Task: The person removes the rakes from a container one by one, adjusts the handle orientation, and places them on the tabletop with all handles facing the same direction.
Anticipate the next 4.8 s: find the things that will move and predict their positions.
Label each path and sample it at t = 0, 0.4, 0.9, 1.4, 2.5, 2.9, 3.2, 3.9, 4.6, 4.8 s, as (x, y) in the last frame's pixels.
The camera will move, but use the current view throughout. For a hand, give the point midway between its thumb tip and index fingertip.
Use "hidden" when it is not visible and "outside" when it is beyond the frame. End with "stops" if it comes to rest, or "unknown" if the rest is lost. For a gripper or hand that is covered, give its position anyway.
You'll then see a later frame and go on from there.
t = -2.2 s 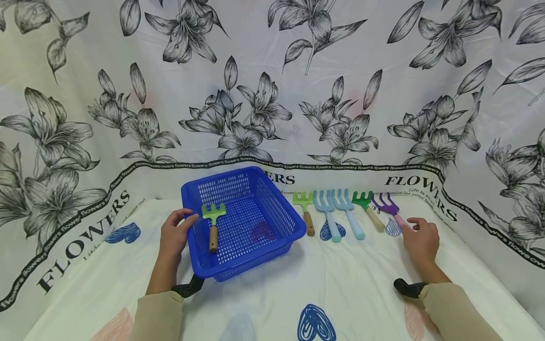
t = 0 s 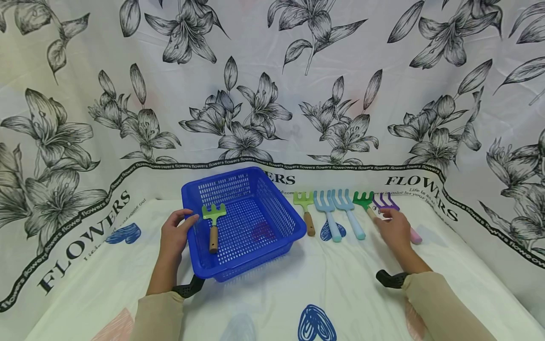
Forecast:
right hand: (374, 215) (359, 208) (339, 207) (322, 205) (271, 210) (259, 212) (248, 212) (220, 219) (209, 238) (206, 241)

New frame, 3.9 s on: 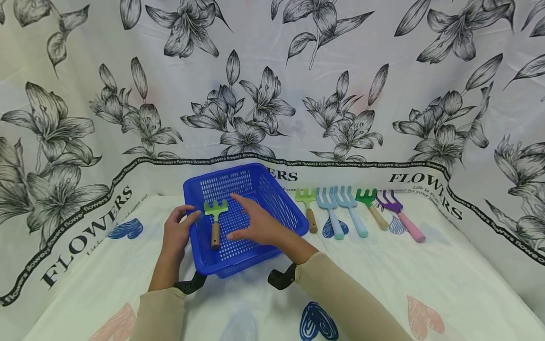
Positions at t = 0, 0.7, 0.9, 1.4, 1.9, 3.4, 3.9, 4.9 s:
light green rake with wooden handle: (215, 222) (215, 222) (215, 222) (215, 222) (216, 222) (218, 223) (221, 225) (232, 213)
right hand: (222, 215) (211, 235) (208, 238) (210, 247) (203, 240) (207, 249) (211, 253) (221, 217)

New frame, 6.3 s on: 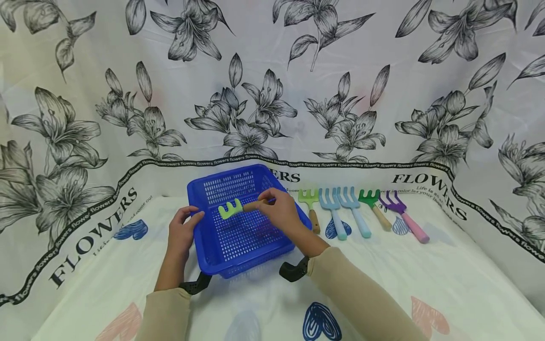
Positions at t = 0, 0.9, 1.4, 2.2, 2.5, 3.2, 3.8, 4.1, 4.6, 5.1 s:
light green rake with wooden handle: (245, 207) (282, 192) (304, 188) (348, 200) (362, 204) (391, 208) (415, 209) (424, 213) (433, 220) (432, 223)
right hand: (251, 203) (294, 190) (318, 192) (361, 204) (375, 207) (407, 214) (433, 215) (441, 219) (451, 227) (452, 240)

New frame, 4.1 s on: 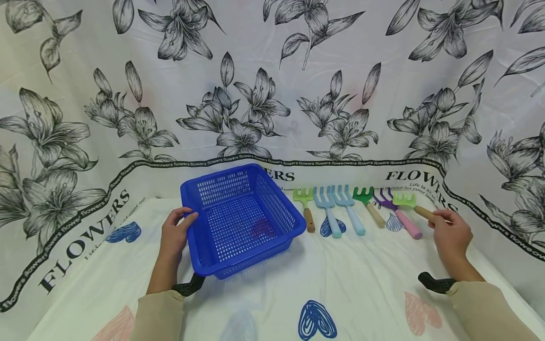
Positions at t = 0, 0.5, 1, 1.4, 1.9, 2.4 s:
light green rake with wooden handle: (416, 209) (425, 216) (425, 220) stops
right hand: (433, 215) (443, 223) (444, 236) (442, 237) stops

